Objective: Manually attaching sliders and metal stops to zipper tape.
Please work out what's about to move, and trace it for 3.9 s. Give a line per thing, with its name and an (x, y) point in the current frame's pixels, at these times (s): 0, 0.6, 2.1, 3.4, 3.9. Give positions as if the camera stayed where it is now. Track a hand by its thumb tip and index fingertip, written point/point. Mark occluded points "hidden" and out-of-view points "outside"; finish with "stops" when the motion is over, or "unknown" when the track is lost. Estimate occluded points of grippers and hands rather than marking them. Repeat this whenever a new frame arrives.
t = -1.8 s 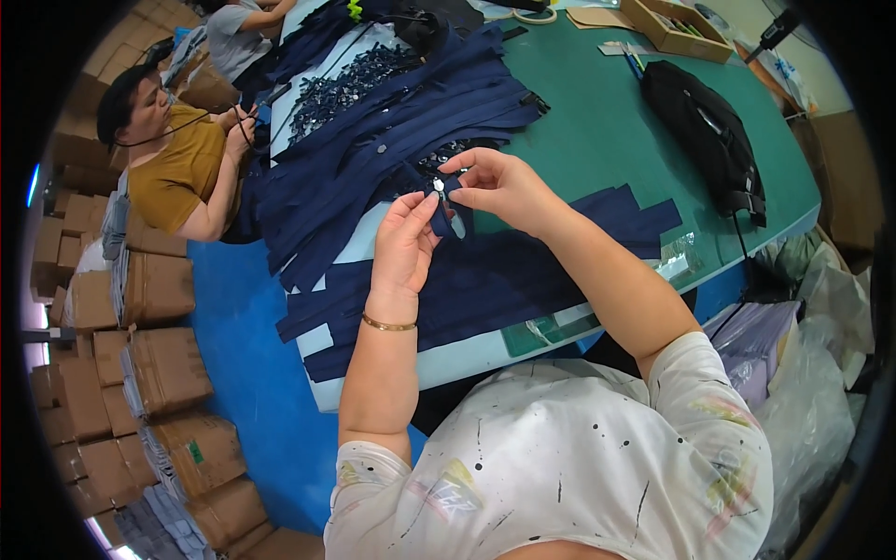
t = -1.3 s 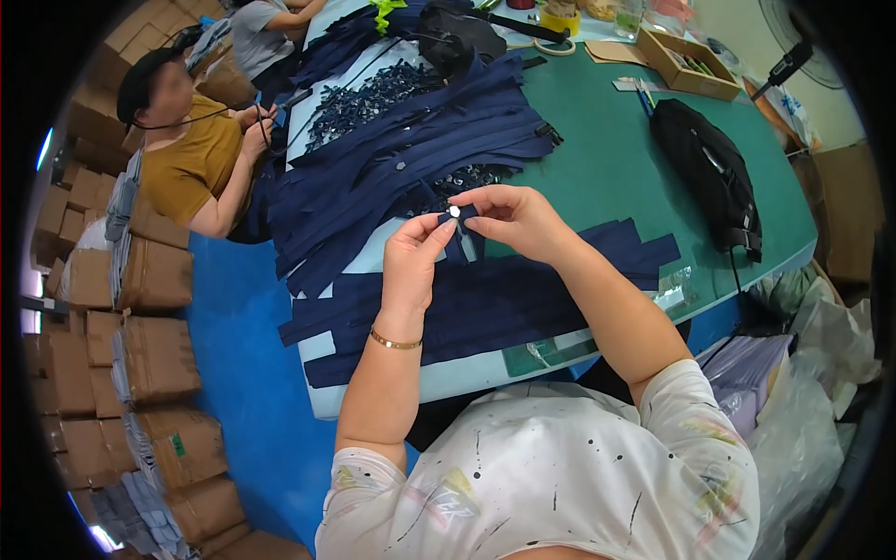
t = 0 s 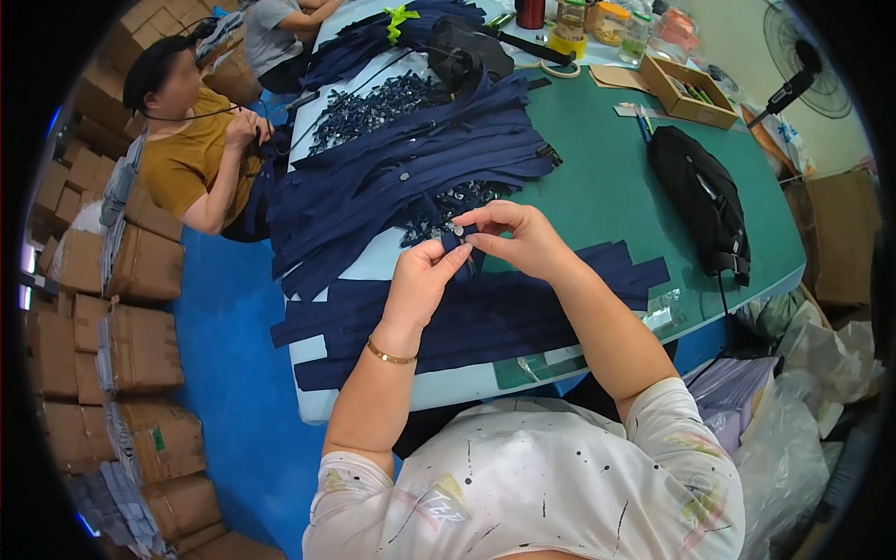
metal zipper slider: (456, 230) (462, 237) (466, 253) (465, 240) (461, 237)
right hand: (473, 239)/(457, 222) (480, 244)/(462, 231) (476, 253)/(476, 246) (475, 242)/(481, 234) (497, 200)/(490, 192)

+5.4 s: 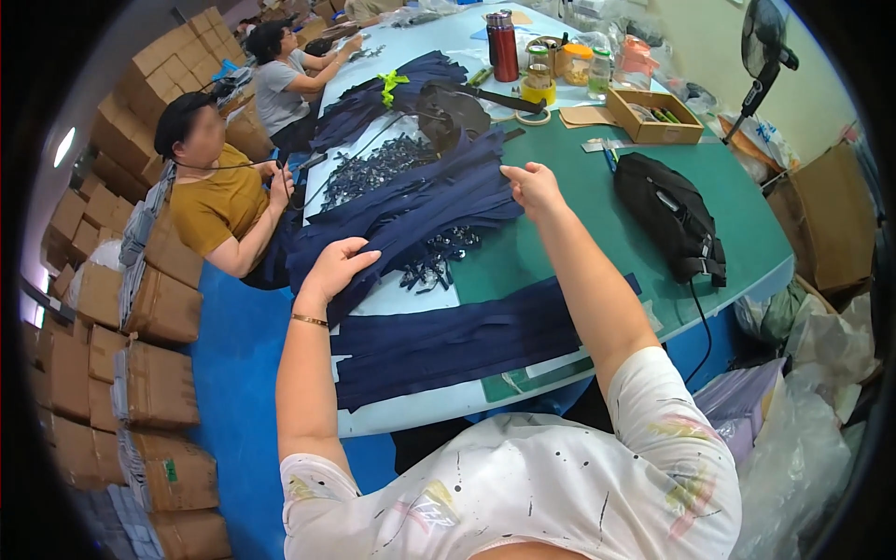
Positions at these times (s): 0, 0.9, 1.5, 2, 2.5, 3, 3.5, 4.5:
navy zipper tape: (427, 213) (405, 205) stops
navy zipper tape: hidden hidden (484, 328) (492, 316) (510, 312) (464, 281) (455, 289) (512, 319)
left hand: (378, 254)/(369, 260) (480, 324)/(472, 308) (458, 375)/(449, 360) (448, 356)/(443, 349) (492, 348)/(485, 333) (462, 277)/(458, 260) (450, 264)/(448, 258) (515, 322)/(514, 310)
right hand: (497, 168)/(516, 164) (507, 313)/(512, 302) (529, 334)/(529, 316) (555, 335)/(564, 320) (551, 314)/(552, 305) (460, 259)/(466, 236) (460, 262)/(455, 252) (444, 279)/(439, 271)

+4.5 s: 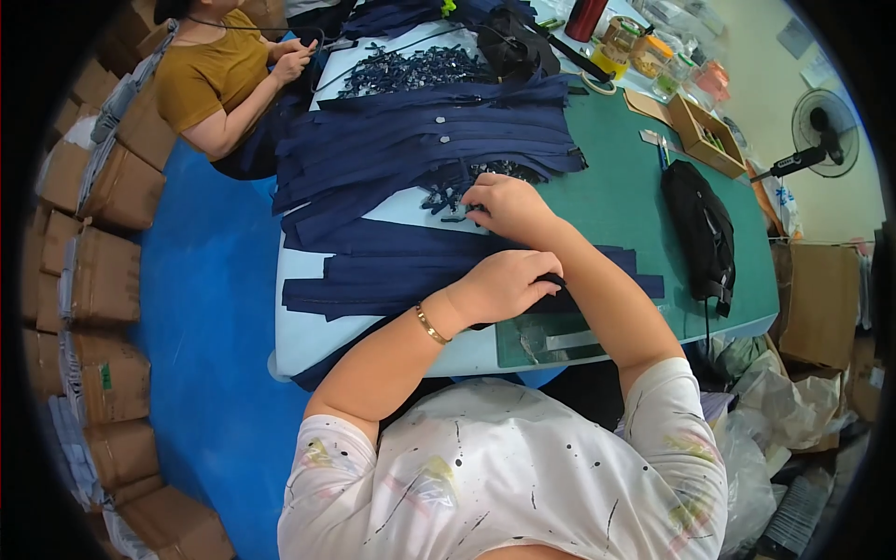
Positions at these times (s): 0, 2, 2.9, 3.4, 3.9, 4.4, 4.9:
navy zipper tape: (552, 284) hidden (492, 258) (489, 255) (495, 246) (489, 247) (492, 256)
metal zipper slider: hidden (510, 208) (500, 207) (490, 198) (488, 195) (483, 191) (487, 199)
right hand: (472, 214)/(468, 204) (518, 209)/(510, 203) (508, 213)/(499, 184) (492, 229)/(479, 192) (500, 206)/(494, 192) (497, 202)/(499, 201) (503, 206)/(505, 205)

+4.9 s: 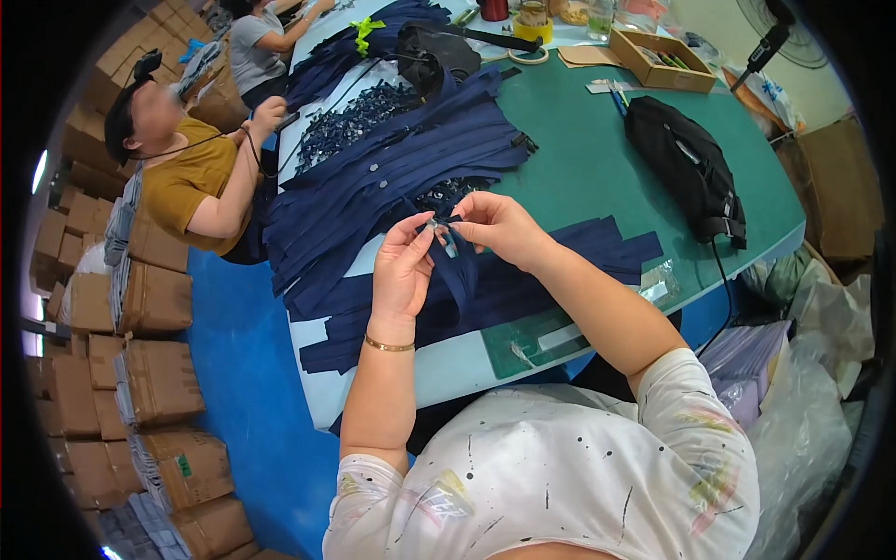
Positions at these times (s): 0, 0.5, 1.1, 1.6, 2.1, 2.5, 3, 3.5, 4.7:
metal zipper slider: (435, 225) (438, 231) (435, 227) (447, 239) (443, 224) stops
left hand: (421, 229)/(425, 213) (431, 233)/(432, 217) (424, 229)/(427, 215) (440, 243)/(445, 230) (437, 233)/(434, 214) (437, 238)/(436, 234) (442, 238)/(441, 233) (451, 241)/(456, 239) (449, 242)/(459, 244)
right hand: (452, 226)/(455, 224) (454, 238)/(459, 233) (448, 232)/(450, 233) (456, 242)/(461, 244) (454, 230)/(455, 228) stops

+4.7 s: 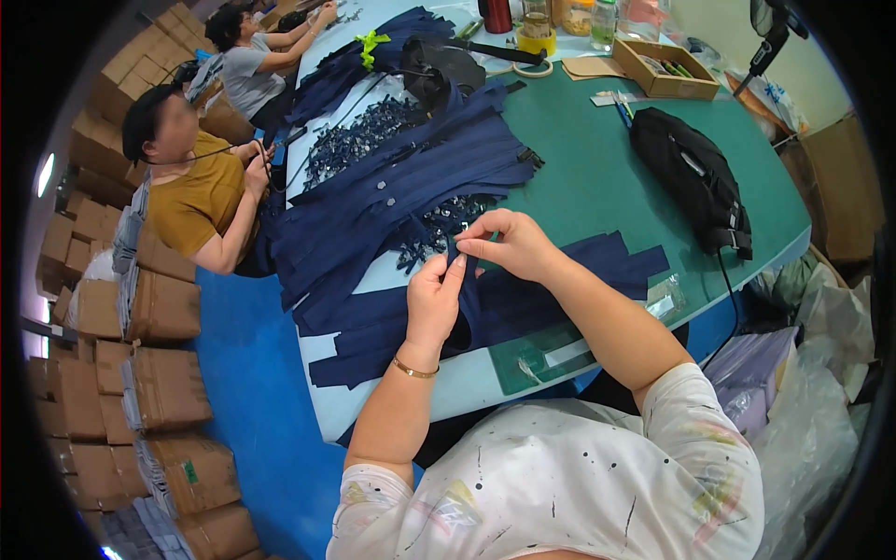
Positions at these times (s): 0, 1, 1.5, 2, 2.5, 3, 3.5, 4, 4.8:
navy zipper tape: (470, 294) (475, 306) (472, 299) (467, 297) (467, 301) (468, 298) (465, 301) (439, 222) (408, 194)
metal zipper slider: (458, 245) (472, 258) (469, 249) (466, 250) (468, 257) (468, 253) (459, 249) (431, 231) (390, 204)
left hand: (459, 261)/(469, 262) (475, 270)/(480, 280) (469, 268)/(477, 267) (467, 263)/(478, 264) unknown
right hand: (462, 245)/(462, 243) (484, 260)/(481, 254) (479, 254)/(479, 246) (484, 252)/(474, 233) (473, 263)/(477, 253) (476, 235)/(466, 219) (466, 252)/(466, 233) (511, 137)/(535, 140) (522, 270)/(526, 256)

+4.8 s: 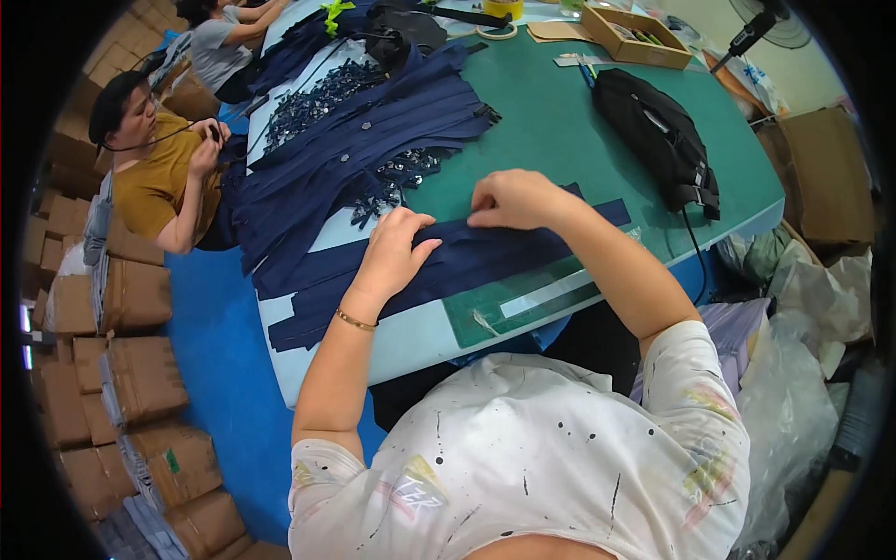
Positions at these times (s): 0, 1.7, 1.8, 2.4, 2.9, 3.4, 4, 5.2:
navy zipper tape: (451, 230) (469, 226) (483, 226) (476, 225) (432, 218) (436, 213) (432, 181) (438, 205)
left hand: (433, 239)/(429, 221) (467, 231)/(466, 218) (470, 245)/(473, 227) (464, 244)/(463, 223) (425, 194)/(433, 197) (440, 218)/(439, 208) (436, 180)/(436, 180) (437, 197)/(433, 197)
right hand: (478, 222)/(483, 208) (482, 226)/(475, 197) (490, 234)/(489, 202) (482, 227)/(496, 194) (454, 176)/(456, 166) (458, 164)/(461, 167) (448, 168)/(441, 158) (448, 183)/(437, 177)

